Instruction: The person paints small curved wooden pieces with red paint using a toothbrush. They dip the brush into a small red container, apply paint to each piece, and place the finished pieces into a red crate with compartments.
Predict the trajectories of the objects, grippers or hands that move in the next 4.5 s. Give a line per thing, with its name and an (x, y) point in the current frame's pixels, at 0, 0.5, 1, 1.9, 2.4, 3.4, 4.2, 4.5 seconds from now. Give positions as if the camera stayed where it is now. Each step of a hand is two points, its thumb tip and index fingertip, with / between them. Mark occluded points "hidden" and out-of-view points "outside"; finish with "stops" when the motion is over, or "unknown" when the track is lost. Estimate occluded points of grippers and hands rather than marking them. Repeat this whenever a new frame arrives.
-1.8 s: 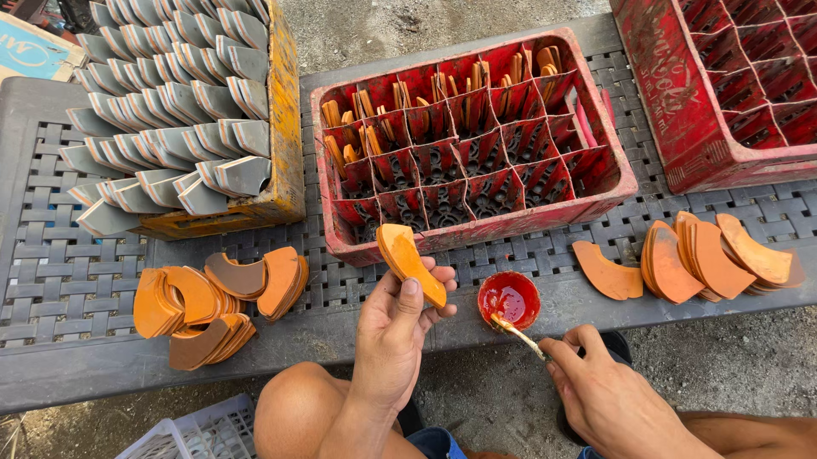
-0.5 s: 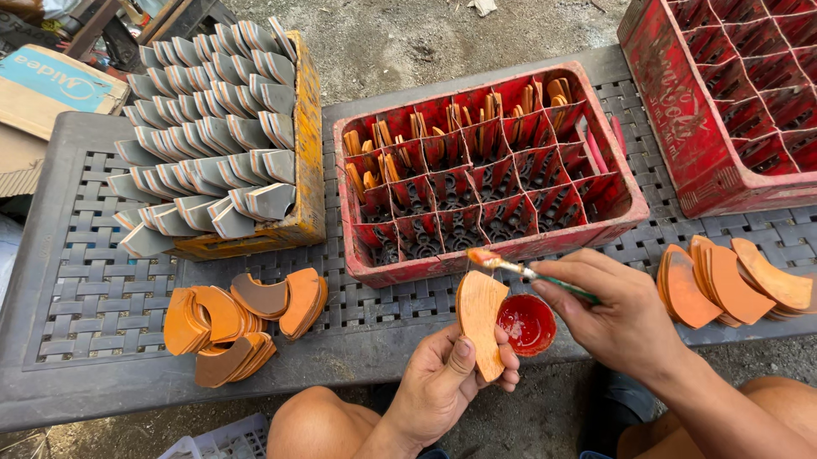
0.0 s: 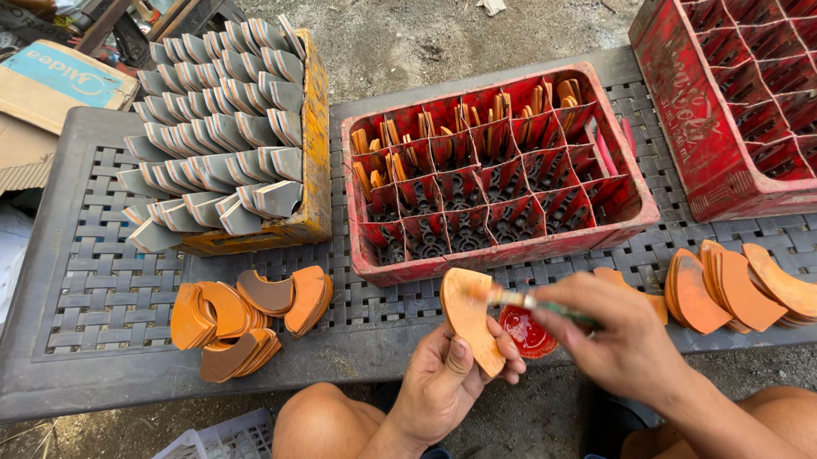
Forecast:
green and white toothbrush: (529, 302) (543, 282) (535, 296) (513, 318) (599, 221) (581, 291) (534, 260) (535, 243)
plain curved orange pieces: (470, 320) (478, 296) (482, 294) (473, 293) (462, 294) (438, 273) (404, 259) (413, 245)
left hand: (458, 341)/(496, 330) (474, 325)/(456, 287) (468, 325)/(457, 290) (465, 326)/(449, 292) (460, 326)/(438, 292) (439, 292)/(460, 267) (407, 274)/(421, 238) (410, 275)/(433, 228)
right hand: (541, 316)/(536, 295) (563, 305)/(562, 281) (549, 314)/(549, 294) (531, 334)/(522, 309) (602, 240)/(629, 230) (490, 300)/(495, 270) (445, 278)/(458, 241) (443, 254)/(451, 226)

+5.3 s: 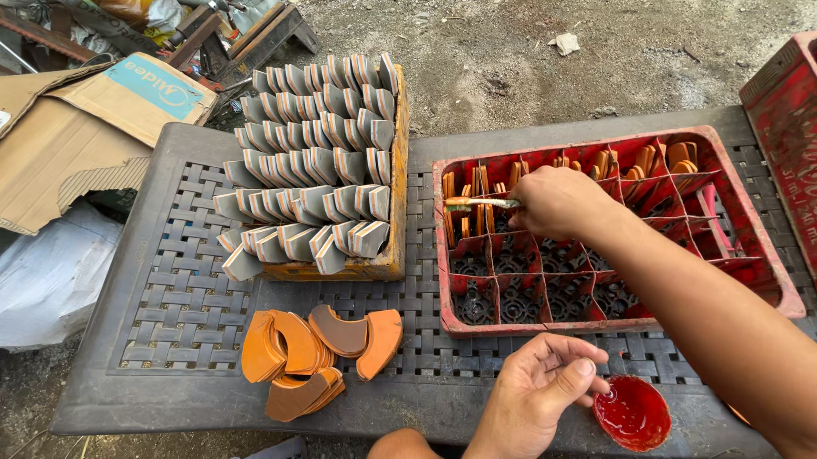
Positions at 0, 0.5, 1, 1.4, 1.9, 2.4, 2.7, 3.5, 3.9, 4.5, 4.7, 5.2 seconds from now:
green and white toothbrush: (495, 201) (508, 178) (652, 175) (738, 355) (735, 380) (711, 384) (693, 382) (704, 380) (713, 337) (642, 340) (675, 317) (683, 323)
curved orange pieces with dark marks: (753, 406) (753, 406) (753, 406) (753, 406) (777, 398) (754, 398) (724, 394) (734, 419) (696, 423) (643, 391) (660, 397) (660, 409)
left hand: (582, 360)/(588, 355) (587, 366)/(591, 362) (591, 373)/(596, 371) (628, 413)/(632, 404) (672, 447)/(667, 435) outside/(669, 449) outside outside (652, 414)/(648, 396) (625, 402)/(597, 390) (629, 418)/(609, 390) (646, 430)/(627, 398)
right hand: (513, 228)/(524, 211) (521, 211)/(527, 201) (620, 210)/(633, 196) (727, 390)/(751, 361) (749, 420)/(759, 396) (726, 425)/(750, 399) (707, 424)/(736, 391) (719, 428)/(739, 396) (678, 364)/(676, 372) (612, 368)/(609, 322) (636, 333)/(609, 306) (656, 335)/(618, 302)

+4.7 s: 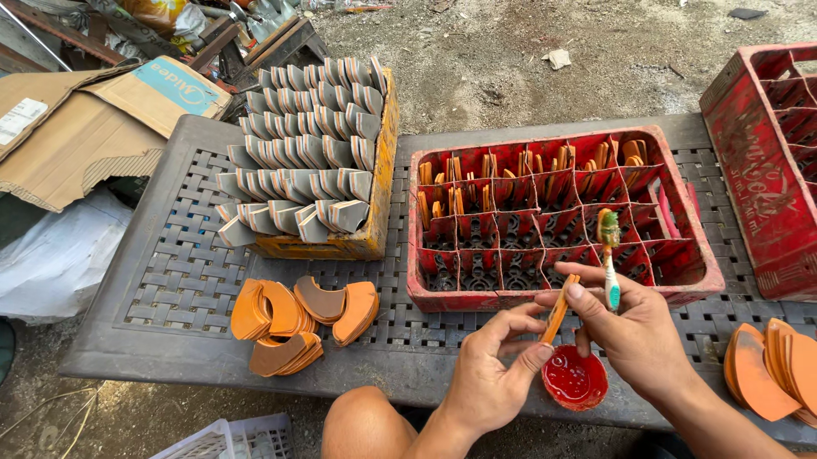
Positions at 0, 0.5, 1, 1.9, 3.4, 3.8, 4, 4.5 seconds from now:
green and white toothbrush: (610, 274) (619, 280) (616, 303) (599, 381) (601, 415) (631, 413) (748, 347) (602, 311)
curved orange pieces with dark marks: (559, 310) (556, 324) (525, 300) (535, 299) (527, 308) (522, 307) (535, 313) (554, 324)
left hand: (551, 346)/(542, 329) (568, 360)/(556, 334) (526, 348)/(514, 320) (529, 344)/(516, 322) (522, 352)/(510, 325) (510, 348)/(497, 321) (512, 345)/(506, 312) (518, 353)/(521, 315)
right hand: (574, 286)/(559, 268) (592, 288)/(569, 266) (644, 338)/(636, 308) (628, 409)/(612, 388) (621, 451)/(615, 416) (669, 430)/(640, 417) (788, 368)/(754, 340) (615, 331)/(613, 309)

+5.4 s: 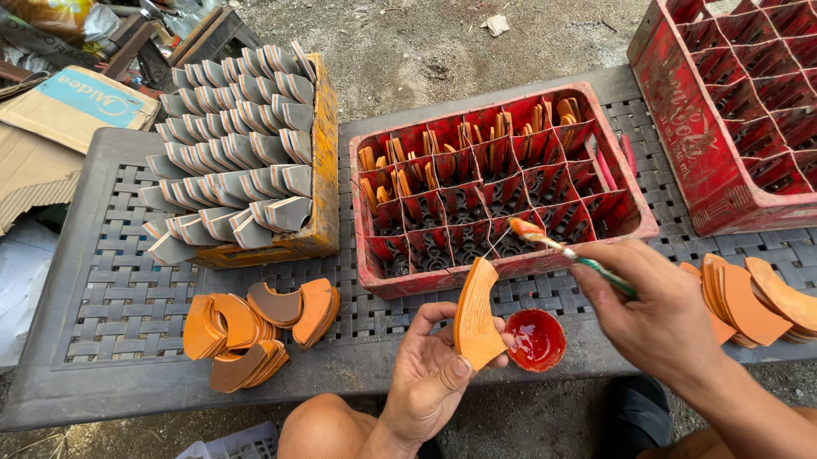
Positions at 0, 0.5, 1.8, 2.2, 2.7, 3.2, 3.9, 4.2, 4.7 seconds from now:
green and white toothbrush: (571, 254) (525, 317) (554, 277) (582, 240) (532, 330) (591, 253) (585, 335) (566, 334) (558, 270)
curved orange pieces with dark marks: (475, 315) (481, 294) (486, 303) (489, 306) (484, 303) (482, 305) (498, 300) (493, 301) (504, 316)
left hand: (465, 359)/(463, 308) (479, 338)/(456, 295) (481, 344)/(462, 302) (478, 347)/(461, 300) (480, 345)/(447, 290) (473, 347)/(451, 290) (499, 343)/(484, 272) (491, 321)/(511, 293) (484, 333)/(526, 329)
right hand: (577, 275)/(576, 252) (545, 343)/(535, 313) (572, 297)/(571, 273) (597, 260)/(598, 239) (558, 348)/(538, 321) (605, 277)/(601, 240) (535, 335)/(565, 314) (522, 366)/(546, 312) (570, 280)/(577, 270)

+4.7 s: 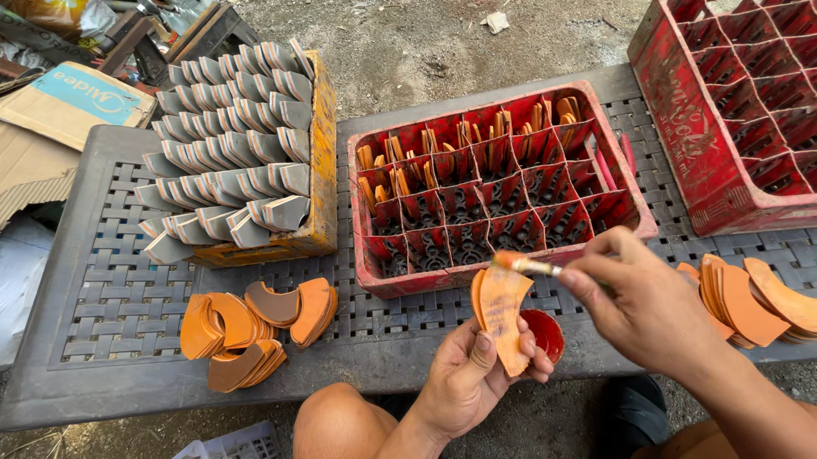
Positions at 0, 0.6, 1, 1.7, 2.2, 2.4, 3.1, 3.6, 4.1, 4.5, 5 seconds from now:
green and white toothbrush: (554, 270) (553, 282) (568, 265) (554, 303) (563, 253) (576, 261) (544, 270) (529, 283) (536, 296) (522, 294) (539, 262)
curved orange pieces with dark marks: (500, 316) (502, 321) (499, 319) (490, 318) (494, 322) (495, 294) (476, 284) (481, 287) (484, 290) (477, 287) (480, 284)
left hand: (481, 333)/(522, 329) (487, 343)/(523, 332) (482, 343)/(519, 330) (474, 340)/(513, 327) (486, 350)/(517, 329) (491, 325)/(479, 292) (465, 315)/(451, 282) stops
right hand: (566, 281)/(573, 271) (568, 297)/(568, 281) (575, 288)/(578, 270) (549, 312)/(552, 289) (575, 269)/(584, 255) (583, 274)/(585, 255) (554, 281)/(568, 268) (538, 300)/(555, 282) (537, 312)/(547, 290) (535, 308)/(549, 287) (545, 275)/(556, 260)

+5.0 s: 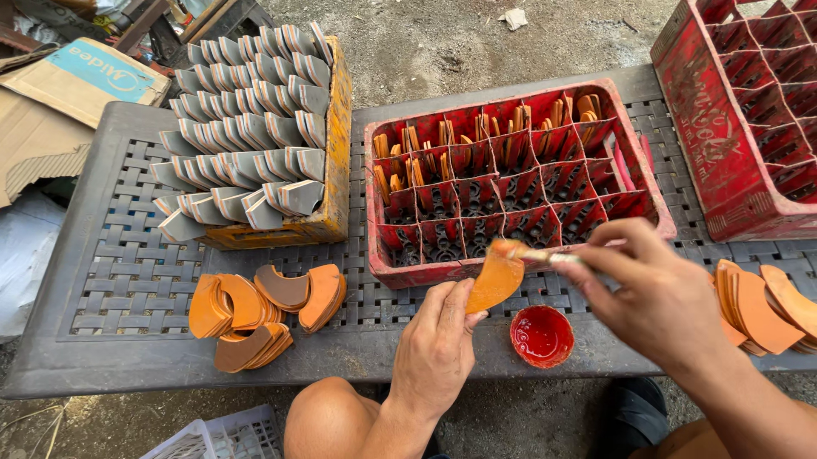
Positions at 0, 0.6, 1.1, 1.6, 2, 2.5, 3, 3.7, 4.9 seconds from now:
green and white toothbrush: (557, 258) (562, 251) (600, 263) (560, 276) (546, 301) (564, 256) (548, 262) (563, 220) (444, 144)
curved orange pieces with dark marks: (495, 278) (484, 274) (465, 268) (458, 277) (455, 292) (458, 281) (449, 281) (456, 256) (435, 172)
left hand: (476, 315)/(469, 280) (473, 306)/(458, 272) (467, 298)/(472, 273) (458, 297)/(473, 270) (446, 286)/(466, 282) (453, 312)/(466, 270) (467, 307)/(466, 271) (461, 280)/(489, 253) (530, 320)/(537, 316)
right hand: (563, 272)/(574, 256) (568, 269)/(585, 259) (529, 300)/(566, 245) (498, 320)/(510, 295) (492, 331)/(488, 275) (503, 296)/(492, 269) (494, 302)/(481, 270) (491, 246)/(486, 223) (437, 178)/(440, 167)

